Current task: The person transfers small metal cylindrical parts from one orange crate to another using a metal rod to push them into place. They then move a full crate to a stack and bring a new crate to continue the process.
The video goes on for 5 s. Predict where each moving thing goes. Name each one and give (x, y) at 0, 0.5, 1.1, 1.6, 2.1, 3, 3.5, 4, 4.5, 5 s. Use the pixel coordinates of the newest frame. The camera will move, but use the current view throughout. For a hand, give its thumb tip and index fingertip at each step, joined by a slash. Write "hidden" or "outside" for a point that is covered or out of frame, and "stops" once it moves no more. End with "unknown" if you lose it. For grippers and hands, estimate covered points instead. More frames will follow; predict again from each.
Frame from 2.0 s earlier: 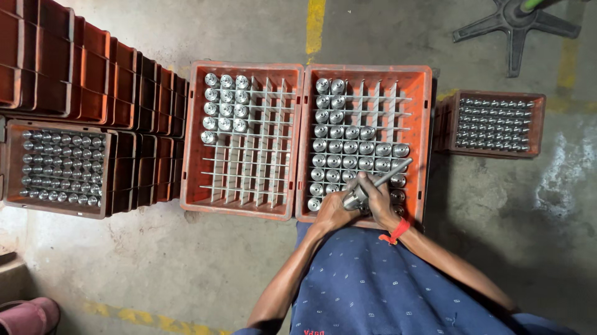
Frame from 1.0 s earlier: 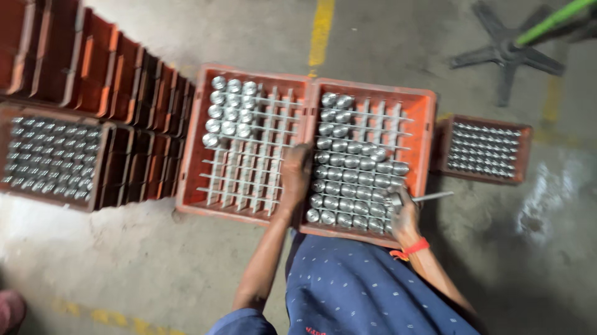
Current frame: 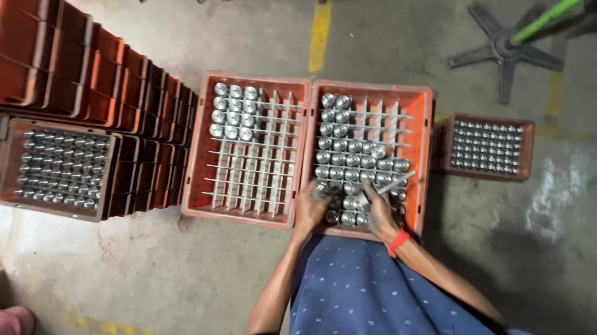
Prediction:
metal rod tool with toothed head: (383, 189) (384, 194) (443, 200) (439, 200) (424, 202) (389, 194) (429, 186) (419, 205) (414, 210) (386, 187)
small steel cylinder: (321, 192) (358, 216) (403, 154) stops
small steel cylinder: (246, 134) (246, 134) (246, 134) (246, 134) (246, 133) (357, 213) (349, 149) (355, 133) stops
small steel cylinder: (231, 132) (231, 132) (231, 132) (231, 132) (231, 132) (231, 132) (231, 132) (231, 132) (220, 137) (347, 205)
left hand: (331, 196)/(319, 180) (368, 231)/(363, 217) (398, 169)/(405, 151) (381, 161)/(381, 151) (254, 134)/(235, 123) (361, 227)/(360, 217) (350, 157)/(343, 137) (278, 141)/(273, 126) (228, 141)/(212, 134) (353, 216)/(351, 203)
right hand: (367, 182)/(357, 191) (367, 190)/(359, 200) (435, 185)/(422, 189) (429, 185)/(416, 190) (415, 189)/(405, 193) (368, 186)/(357, 199) (416, 171)/(406, 175) (408, 191)/(399, 195) (401, 197)/(394, 198) (370, 178)/(360, 188)

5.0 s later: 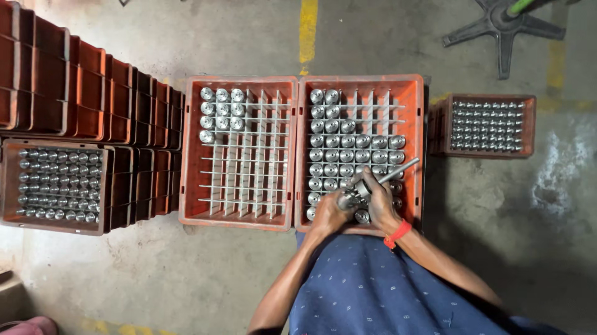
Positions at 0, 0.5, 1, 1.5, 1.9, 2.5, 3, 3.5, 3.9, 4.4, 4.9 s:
metal rod tool with toothed head: (383, 180) (403, 177) (413, 182) (414, 187) (399, 193) (378, 190) (428, 170) (418, 183) (409, 185) (386, 181) (377, 182)
small steel cylinder: (346, 200) (352, 192) (364, 127) stops
small steel cylinder: (206, 137) (206, 137) (206, 137) (207, 136) (206, 164) (353, 207) (341, 126) (348, 111) stops
small steel cylinder: (237, 123) (237, 123) (237, 123) (237, 123) (237, 123) (237, 123) (237, 123) (237, 123) (237, 121) (314, 175) (354, 203)
left hand: (353, 211)/(350, 197) (365, 205)/(354, 185) (337, 150)/(345, 131) (215, 127)/(194, 121) (226, 148)/(217, 146) (358, 220)/(356, 207) (340, 138)/(332, 117) (289, 128)/(283, 116) (245, 121)/(227, 110) (331, 179)/(325, 173) (359, 219)/(351, 203)
right hand: (367, 171)/(357, 182) (389, 166)/(380, 174) (400, 169)/(392, 174) (400, 176)/(391, 182) (383, 187)/(375, 189) (357, 185)/(349, 198) (417, 156)/(407, 162) (403, 171)/(395, 175) (394, 175)/(386, 181) (370, 174)/(360, 183) (358, 180)/(351, 192)

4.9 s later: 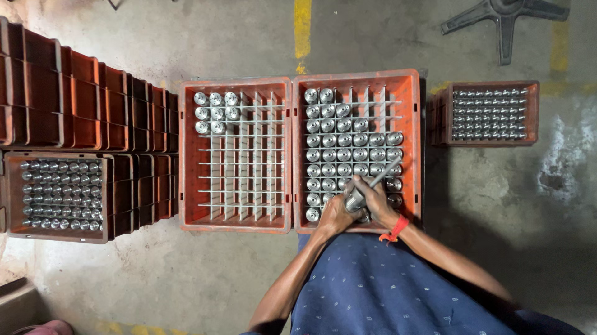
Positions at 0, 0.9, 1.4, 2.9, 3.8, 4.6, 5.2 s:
metal rod tool with toothed head: (377, 179) (421, 174) (414, 182) (423, 169) (415, 189) (382, 184) (433, 170)
small steel cylinder: (354, 200) (344, 93) stops
small steel cylinder: (232, 114) (232, 114) (226, 116) (360, 112) stops
small steel cylinder: (230, 99) (230, 99) (230, 99) (230, 99) (219, 105) (355, 204) (356, 102)
left hand: (360, 216)/(352, 200) (296, 118)/(293, 107) (238, 115)/(220, 104) (352, 124)/(364, 104) (234, 104)/(217, 97) (363, 215)/(358, 204) (357, 112)/(350, 88)
right hand: (357, 177)/(351, 189) (405, 161)/(399, 162) (402, 171)/(394, 176) (411, 155)/(404, 159) (402, 178)/(392, 183) (361, 177)/(353, 189) (423, 155)/(412, 161)

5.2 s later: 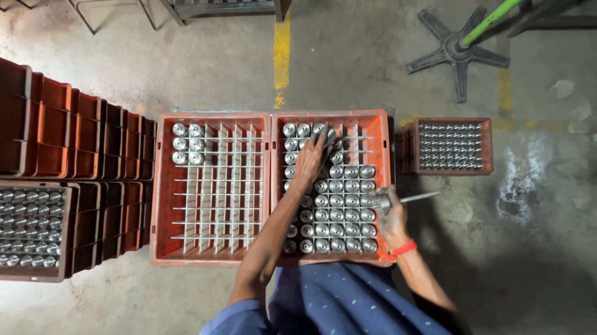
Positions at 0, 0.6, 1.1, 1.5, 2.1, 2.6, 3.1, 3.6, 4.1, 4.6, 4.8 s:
metal rod tool with toothed head: (402, 200) (389, 211) (376, 216) (354, 199) (404, 194) (398, 207) (390, 207) (362, 207) (350, 214) (411, 202) (405, 210)
small steel cylinder: (196, 158) (193, 159) (185, 187) (318, 221) (331, 189) (350, 157) stops
small steel cylinder: (179, 158) (179, 158) (179, 158) (179, 158) (179, 158) (179, 158) (180, 155) (262, 198) (328, 234) (358, 163) (369, 160)
left hand: (332, 145)/(325, 123) (205, 153)/(189, 148) (205, 183)/(187, 176) (325, 225)/(314, 209) (341, 194)/(328, 177) (302, 172)/(302, 161) (190, 143)/(168, 143) (284, 196)/(281, 201) (338, 248)/(335, 236) (354, 176)/(353, 155) (361, 165)/(366, 152)
right hand: (393, 186)/(383, 191) (375, 201)/(369, 205) (362, 207)/(357, 207) (338, 194)/(331, 203) (392, 181)/(382, 187) (386, 194)/(377, 200) (378, 196)/(370, 200) (346, 202)/(340, 205) (329, 210)/(324, 224) (403, 188)/(393, 193) (395, 198)/(387, 203)

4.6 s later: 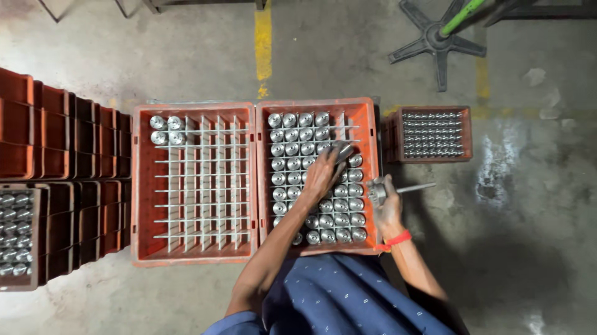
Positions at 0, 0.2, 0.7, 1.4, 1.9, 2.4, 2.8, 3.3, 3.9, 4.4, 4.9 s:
metal rod tool with toothed head: (397, 190) (392, 198) (381, 203) (350, 199) (344, 199) (401, 183) (394, 192) (380, 199) (343, 193) (359, 196) (382, 195)
small steel cylinder: (175, 138) (175, 138) (174, 137) (253, 182) (321, 219) (335, 137) stops
small steel cylinder: (159, 138) (159, 138) (159, 138) (159, 138) (159, 138) (159, 138) (159, 138) (155, 138) (304, 216) (320, 218) (332, 122)
left hand: (341, 166)/(339, 145) (348, 154)/(352, 141) (192, 137)/(168, 126) (274, 177)/(269, 177) (328, 230)/(322, 209) (330, 146)/(333, 125) (248, 142)/(245, 130) (155, 131)/(143, 123) (311, 217)/(303, 206) (331, 231)/(321, 208) (327, 143)/(331, 119)
right hand: (389, 176)/(379, 182) (382, 186)/(373, 192) (368, 194)/(362, 199) (334, 193)/(329, 197) (326, 193)/(319, 204) (394, 169)/(382, 174) (383, 180)/(376, 185) (367, 189)/(361, 194) (326, 186)/(320, 194) (347, 190)/(338, 197) (371, 183)/(364, 189)

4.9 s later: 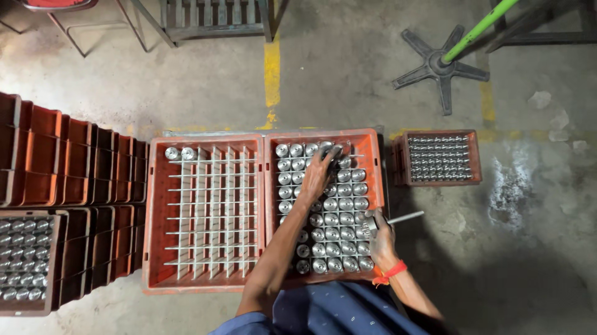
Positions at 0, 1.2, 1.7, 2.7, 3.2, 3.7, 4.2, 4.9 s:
metal rod tool with toothed head: (389, 221) (359, 220) (355, 232) (396, 226) (394, 228) (387, 228) (363, 222) (370, 227)
small steel cylinder: (188, 154) (271, 210) (330, 253) (358, 161) stops
small steel cylinder: (172, 154) (172, 154) (172, 154) (172, 154) (172, 154) (174, 153) (268, 216) (330, 252)
left hand: (333, 171)/(336, 148) (287, 210)/(286, 217) (336, 268)/(332, 256) (342, 147)/(324, 134) (275, 153)/(269, 148) (190, 144)/(168, 144) (283, 215)/(282, 214) (340, 262)/(331, 241)
right hand: (378, 209)/(370, 215) (342, 215)/(337, 219) (333, 230)/(328, 242) (384, 214)/(376, 220) (380, 217)/(374, 222) (374, 218)/(368, 221) (349, 215)/(343, 221) (359, 218)/(351, 225)

